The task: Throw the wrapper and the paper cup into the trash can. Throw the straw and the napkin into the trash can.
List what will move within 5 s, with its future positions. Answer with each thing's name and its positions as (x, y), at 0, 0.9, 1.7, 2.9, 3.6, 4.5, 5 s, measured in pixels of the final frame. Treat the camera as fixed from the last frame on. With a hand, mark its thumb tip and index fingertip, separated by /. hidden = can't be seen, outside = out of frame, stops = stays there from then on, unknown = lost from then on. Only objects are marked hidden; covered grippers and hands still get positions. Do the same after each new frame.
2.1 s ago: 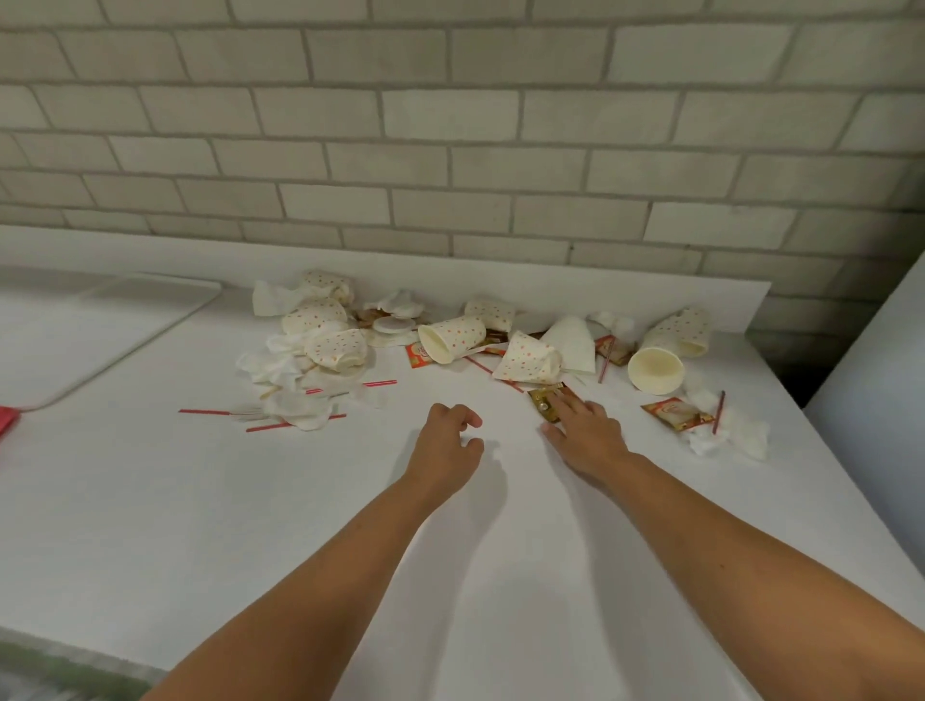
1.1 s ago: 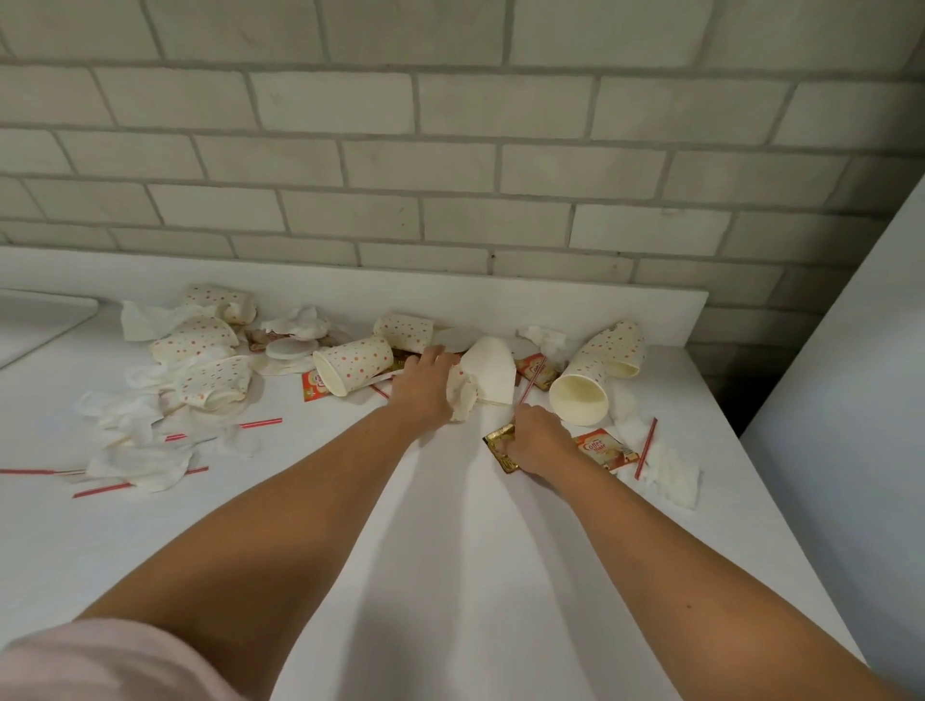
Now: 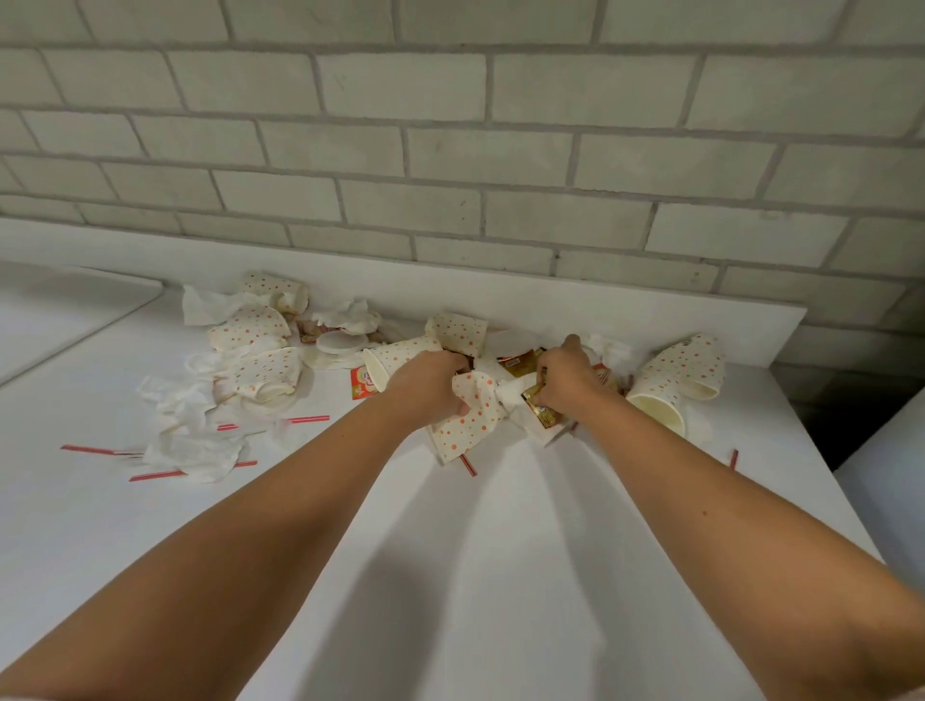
gold wrapper: (543, 408) (546, 488) outside outside hidden hidden hidden
flattened dotted paper cup: (467, 416) (390, 458) (27, 565) outside stops
flattened white paper cup: (529, 412) (511, 469) outside outside hidden hidden hidden
red straws with wooden stirrer: (468, 464) (468, 464) (468, 464) (468, 464) (468, 464) (444, 430) (477, 424)
left hand: (468, 403)/(467, 359) (377, 449)/(377, 408) outside outside (168, 569)/(178, 592) (481, 453)/(439, 438) (447, 436)/(444, 432)
right hand: (540, 394)/(542, 378) (531, 484)/(540, 438) (13, 548)/(76, 506) outside (211, 628)/(225, 648) (519, 498)/(563, 419) (556, 411)/(572, 392)

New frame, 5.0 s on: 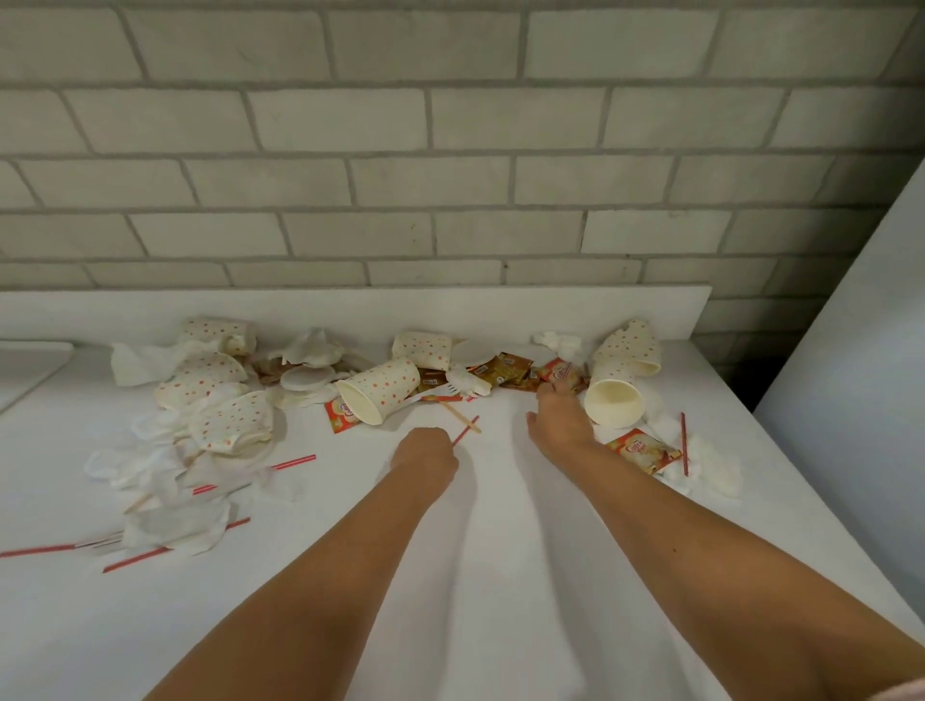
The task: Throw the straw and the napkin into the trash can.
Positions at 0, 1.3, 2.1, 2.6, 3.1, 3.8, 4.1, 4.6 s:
red straws with wooden stirrer: (462, 434) (504, 418) (528, 443) (520, 448) (338, 501) outside outside hidden
red straw: (684, 442) (684, 459) (710, 359) (666, 372) (445, 448) outside outside outside
white napkin: (715, 465) hidden (670, 414) (607, 435) (446, 558) outside outside outside
left hand: (440, 451)/(434, 447) (478, 439)/(482, 443) (488, 460)/(497, 452) (491, 465)/(496, 471) (324, 542)/(344, 553) outside outside outside
right hand: (533, 408)/(542, 388) (673, 406)/(672, 411) (709, 388)/(684, 401) (610, 415)/(606, 413) (412, 496)/(425, 502) outside outside outside

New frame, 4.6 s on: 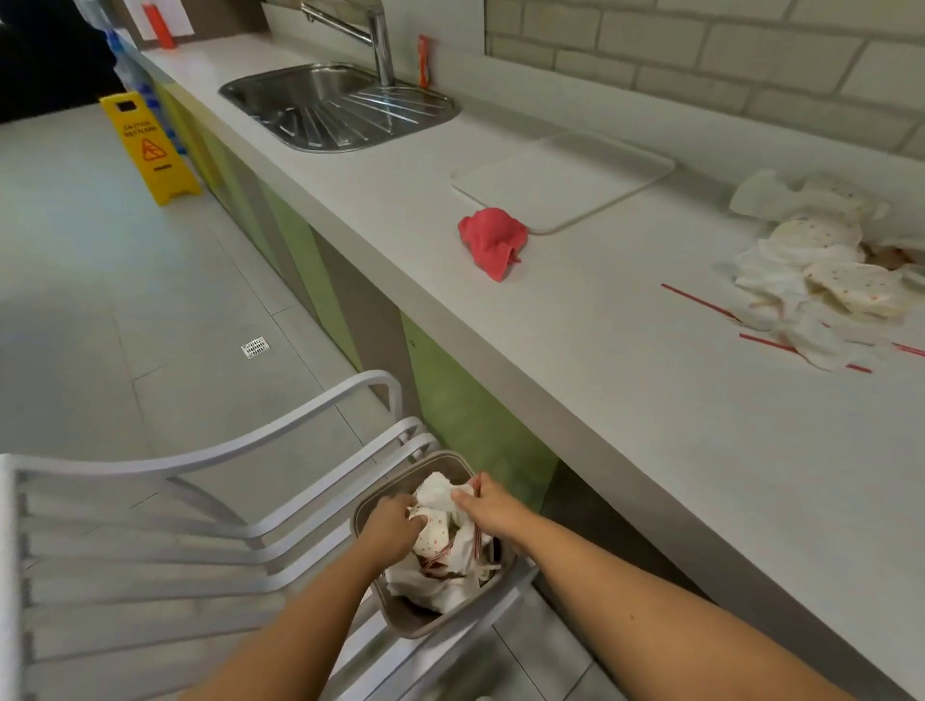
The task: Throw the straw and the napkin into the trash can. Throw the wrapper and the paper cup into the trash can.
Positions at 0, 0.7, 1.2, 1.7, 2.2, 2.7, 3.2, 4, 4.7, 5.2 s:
white napkin: (445, 506) (497, 595) stops
left hand: (425, 516)/(420, 504) (540, 404)/(546, 396) outside outside outside outside outside outside outside outside
right hand: (447, 489)/(465, 479) (547, 455)/(541, 458) (894, 454)/(872, 463) outside outside outside outside outside outside outside

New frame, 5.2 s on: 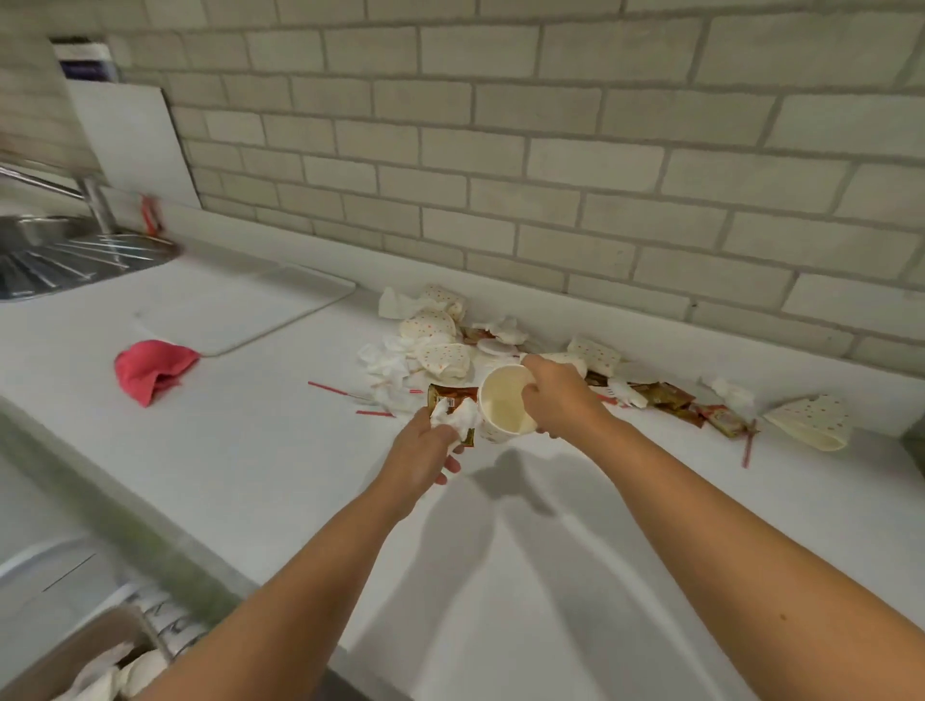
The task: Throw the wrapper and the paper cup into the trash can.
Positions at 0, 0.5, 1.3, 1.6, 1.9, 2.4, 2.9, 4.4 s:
orange and gold wrapper: (452, 411) (96, 493) outside stops
small crumpled napkin: (457, 418) (45, 506) hidden hidden hidden hidden hidden hidden
round dotted paper cup: (509, 400) (140, 471) outside stops
red straw: (747, 447) (747, 447) (747, 447) (747, 447) (747, 447) (747, 447) (747, 447) (738, 409)
left hand: (452, 430)/(457, 418) (43, 523)/(62, 518) outside (30, 613)/(41, 589) (124, 502)/(136, 501) (391, 434)/(398, 431) (635, 445)/(639, 426) (715, 424)/(726, 417)
right hand: (539, 384)/(520, 368) (170, 442)/(157, 434) (78, 613)/(86, 586) (77, 576)/(84, 567) (123, 503)/(133, 506) (418, 431)/(419, 440) (698, 458)/(694, 461) (757, 429)/(758, 430)

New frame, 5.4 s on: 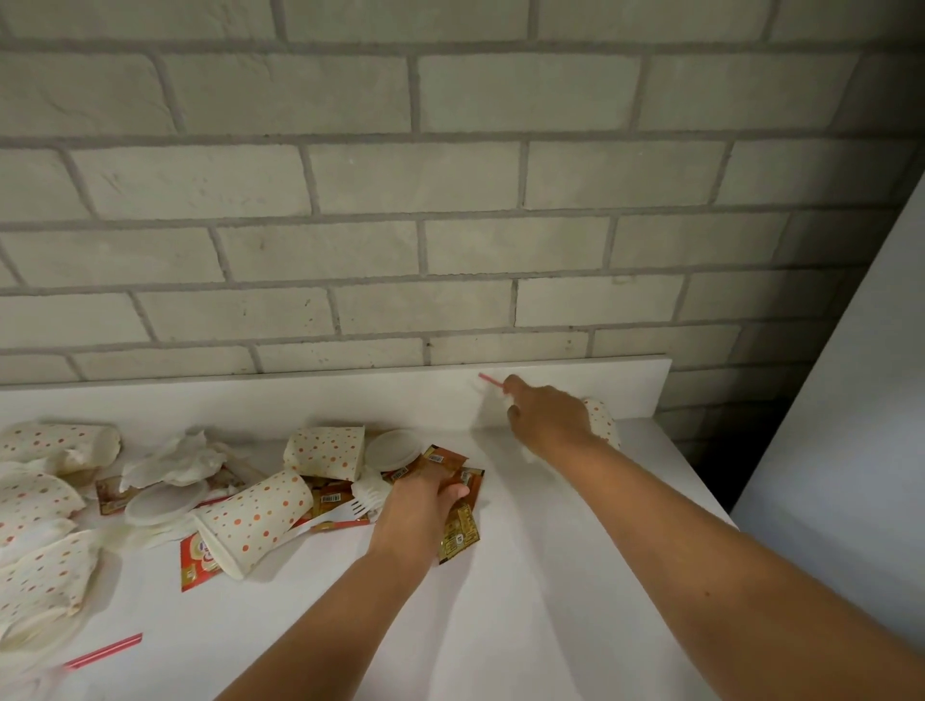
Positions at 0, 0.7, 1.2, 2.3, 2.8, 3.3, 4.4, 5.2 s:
crushed dotted paper cup: (600, 422) (565, 427) (501, 420) hidden hidden hidden hidden hidden
gold wrapper: (457, 529) (466, 521) (418, 517) hidden hidden hidden hidden hidden
red straw: (491, 380) (560, 418) (497, 382) hidden hidden hidden hidden hidden
small white tissue: (529, 451) (592, 489) (532, 469) hidden hidden hidden hidden hidden
left hand: (460, 474)/(453, 479) (434, 469)/(455, 476) (381, 472)/(407, 473) unknown
right hand: (516, 394)/(511, 382) (565, 448)/(579, 421) (518, 413)/(519, 410) unknown

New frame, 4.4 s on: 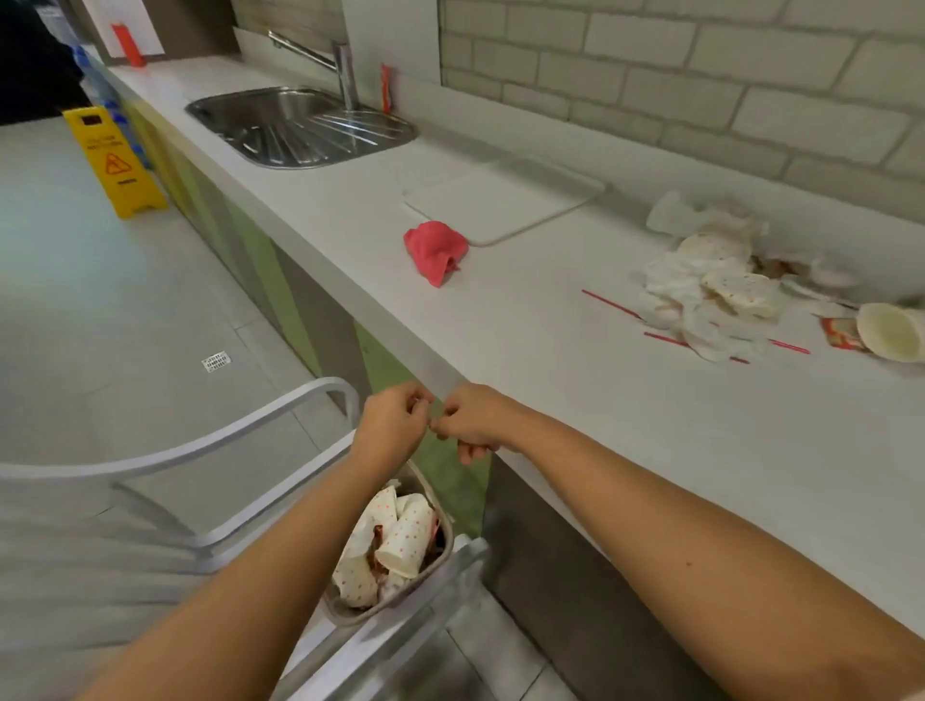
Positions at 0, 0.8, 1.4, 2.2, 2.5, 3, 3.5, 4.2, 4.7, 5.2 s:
bunch of brown and gold wrappers: outside outside outside outside outside outside outside (654, 338) (437, 451) (390, 497)
white plastic fork: outside outside outside outside outside outside outside (626, 325) (368, 451) (316, 526)
left hand: (419, 400)/(428, 398) (865, 405)/(866, 386) outside outside outside outside outside (651, 288)/(654, 321) (393, 416)/(389, 451) (336, 485)/(342, 507)
right hand: (435, 423)/(441, 438) (872, 438)/(867, 442) outside outside outside outside outside (690, 304)/(681, 313) (431, 431)/(432, 425) (379, 483)/(384, 455)

